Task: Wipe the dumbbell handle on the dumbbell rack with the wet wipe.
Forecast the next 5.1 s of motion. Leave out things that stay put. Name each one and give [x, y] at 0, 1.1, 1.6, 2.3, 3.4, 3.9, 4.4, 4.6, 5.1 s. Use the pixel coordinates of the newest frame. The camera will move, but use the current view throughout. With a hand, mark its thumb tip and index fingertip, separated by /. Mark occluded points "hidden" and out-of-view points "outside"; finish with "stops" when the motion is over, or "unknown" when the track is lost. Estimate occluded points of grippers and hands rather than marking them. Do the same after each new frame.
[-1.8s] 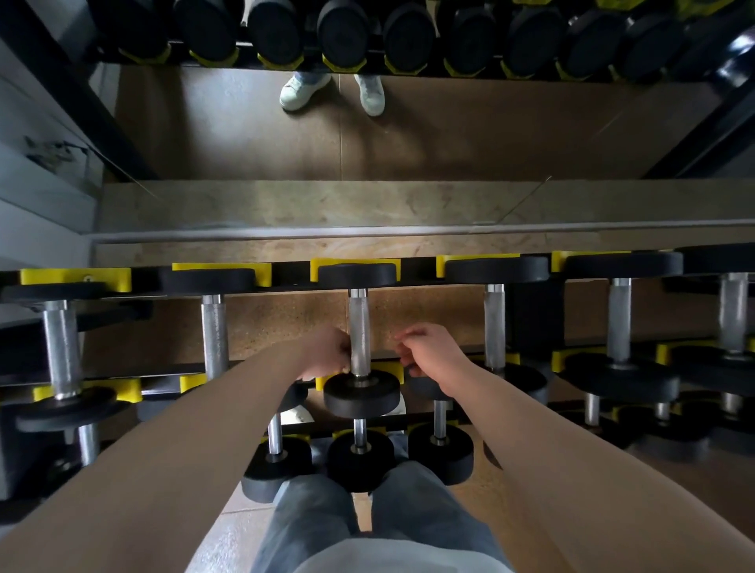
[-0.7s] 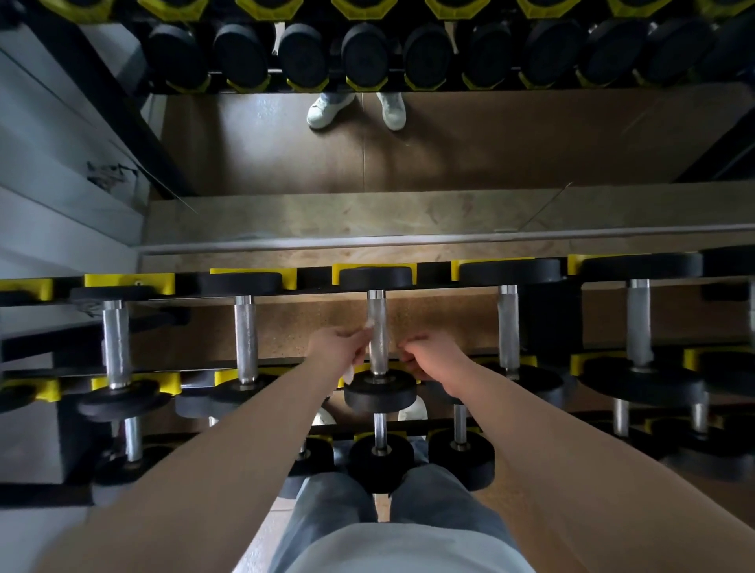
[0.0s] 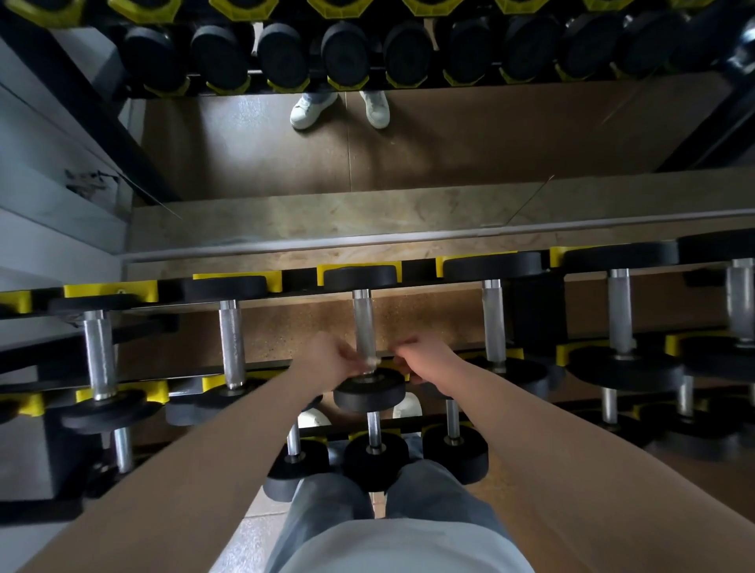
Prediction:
small white wet wipe: [370, 362] [369, 324] [361, 302] [350, 304] [347, 306] [351, 322] [376, 367] [361, 342] [355, 317]
left hand: [372, 363]/[359, 370] [367, 329]/[359, 334] [360, 300]/[355, 306] [348, 306]/[349, 303] [342, 320]/[353, 313] [343, 316]/[351, 313] [363, 372]/[369, 372] [353, 336]/[356, 334] [343, 331]/[348, 337]
right hand: [397, 348]/[390, 348] [399, 344]/[392, 344] [401, 341]/[394, 340] [403, 344]/[396, 342] [413, 355]/[396, 354] [412, 350]/[395, 351] [383, 341]/[372, 339] [362, 346]/[359, 332] [353, 318]/[353, 312]

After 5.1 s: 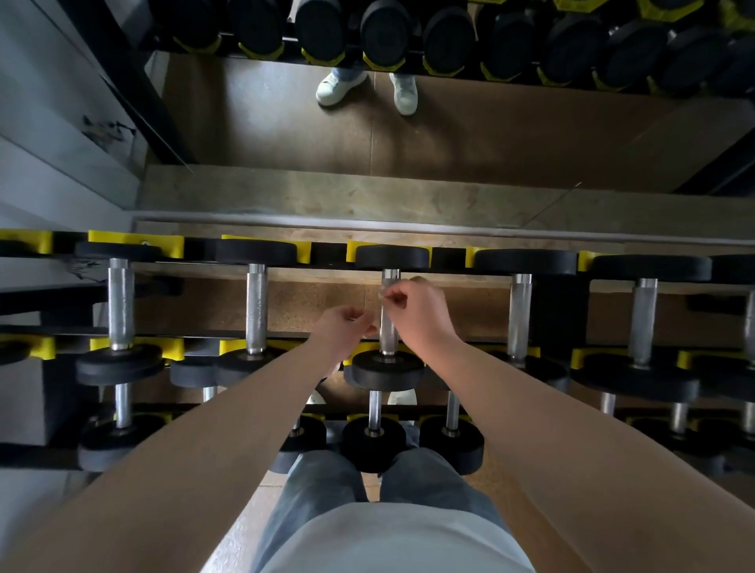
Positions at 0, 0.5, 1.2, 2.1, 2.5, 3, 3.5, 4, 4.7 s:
small white wet wipe: [385, 297] [396, 286] [422, 354] [518, 362] [559, 315] [528, 335] [534, 306] [540, 290] [532, 334]
left hand: [371, 309]/[374, 315] [370, 326]/[374, 328] [393, 345]/[402, 339] [522, 356]/[516, 357] [497, 324]/[505, 318] [511, 320]/[505, 319] [521, 319]/[513, 312] [524, 318]/[515, 310] [507, 320]/[505, 315]
right hand: [383, 297]/[382, 291] [402, 287]/[399, 282] [422, 353]/[424, 348] [519, 364]/[520, 356] [559, 316]/[562, 310] [533, 339]/[523, 347] [536, 315]/[526, 318] [539, 297]/[531, 294] [528, 336]/[530, 333]

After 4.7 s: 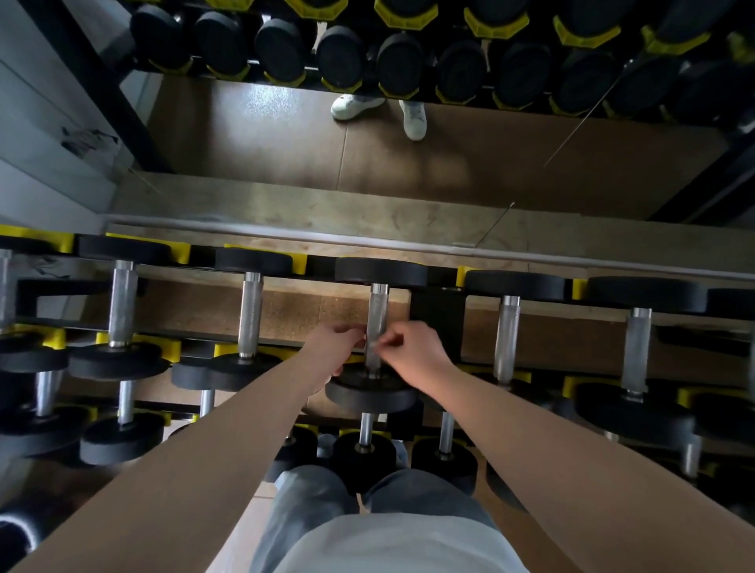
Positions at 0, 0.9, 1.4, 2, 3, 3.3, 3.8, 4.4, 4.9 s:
small white wet wipe: [377, 344] [378, 293] [366, 307] [380, 299] [387, 348] [394, 303] [392, 297] [379, 327] [369, 303]
left hand: [358, 328]/[365, 324] [351, 333]/[358, 331] [350, 333]/[358, 332] [350, 334]/[361, 330] [346, 338]/[358, 333] [344, 341]/[357, 335] [346, 340]/[359, 334] [371, 332]/[373, 333] [367, 304]/[363, 297]
right hand: [374, 346]/[374, 343] [380, 304]/[379, 297] [370, 319]/[366, 307] [383, 302]/[381, 296] [390, 350]/[383, 354] [392, 315]/[383, 307] [393, 307]/[384, 297] [379, 330]/[380, 323] [396, 322]/[389, 316]

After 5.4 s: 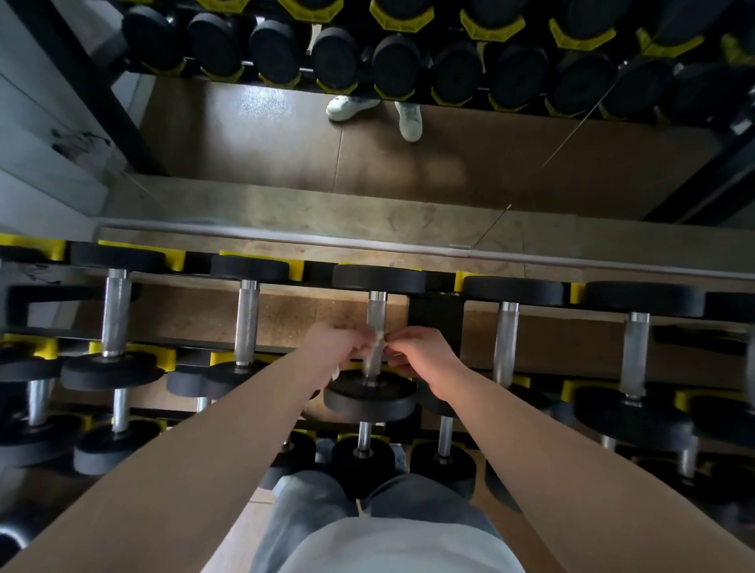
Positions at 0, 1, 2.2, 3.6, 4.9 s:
small white wet wipe: [379, 340] [361, 352] hidden [357, 320] [409, 398]
left hand: [374, 339]/[367, 336] [358, 356]/[367, 349] [350, 361]/[367, 361] [354, 323]/[358, 318] [400, 390]/[404, 385]
right hand: [392, 341]/[384, 340] [397, 339]/[390, 340] [417, 351]/[403, 348] [398, 345]/[393, 347] [411, 399]/[409, 386]

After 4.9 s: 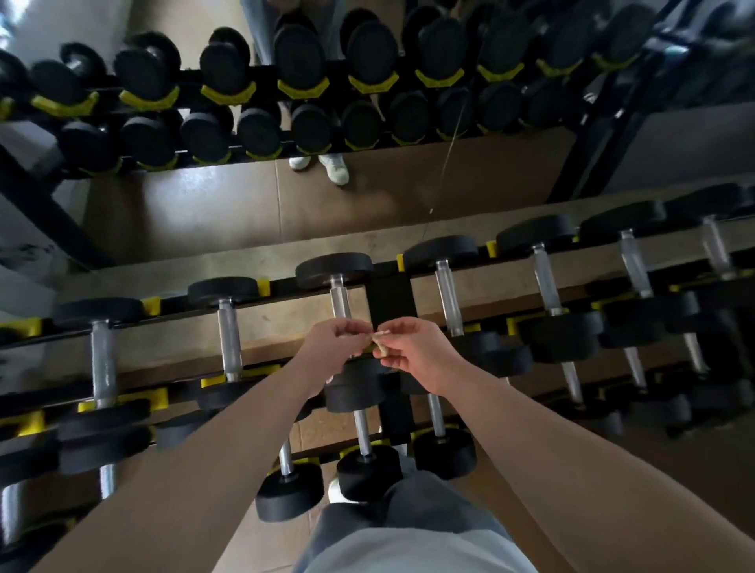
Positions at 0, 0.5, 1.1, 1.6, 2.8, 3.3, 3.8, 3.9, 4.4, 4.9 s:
small white wet wipe: [379, 340] [443, 330] [497, 280] [462, 269] [451, 269] [459, 301] [464, 315] [462, 311] hidden hidden
left hand: [370, 336]/[372, 331] [442, 330]/[441, 328] [496, 288]/[494, 283] [455, 288]/[446, 284] [439, 306]/[442, 305] stops
right hand: [380, 339]/[376, 332] [441, 324]/[441, 317] [497, 286]/[486, 276] [466, 269]/[460, 265] [453, 269]/[450, 265] [455, 299]/[458, 301] [465, 316]/[458, 323] [465, 316]/[457, 320] [464, 314]/[455, 317] [464, 319]/[454, 324]

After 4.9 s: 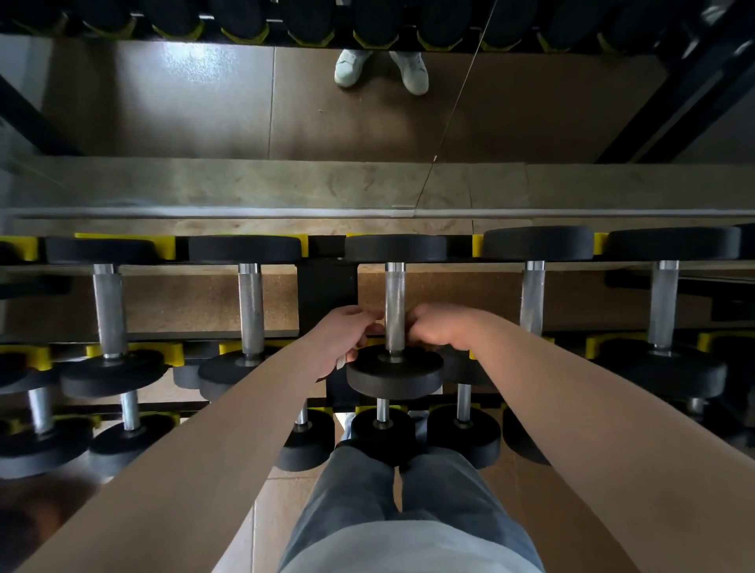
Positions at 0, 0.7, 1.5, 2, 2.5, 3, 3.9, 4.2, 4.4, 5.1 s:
small white wet wipe: hidden [410, 303] [410, 280] [410, 289] [406, 301] [390, 322] [382, 306] [377, 290] [386, 292] [394, 320]
left hand: [376, 313]/[383, 313] [375, 314]/[385, 313] [376, 310]/[382, 313] [376, 304]/[382, 309] [373, 314]/[380, 310] [371, 312]/[373, 316] [378, 304]/[383, 304] [372, 280]/[369, 278] [389, 287]/[384, 284] [395, 314]/[389, 314]
right hand: [407, 339]/[395, 340] [410, 305]/[406, 297] [412, 277]/[402, 282] [411, 287]/[406, 286] [405, 304]/[403, 296] [391, 322]/[388, 320] [385, 308]/[382, 302] [411, 314]/[411, 294] [403, 327]/[406, 309] [398, 329]/[406, 312]

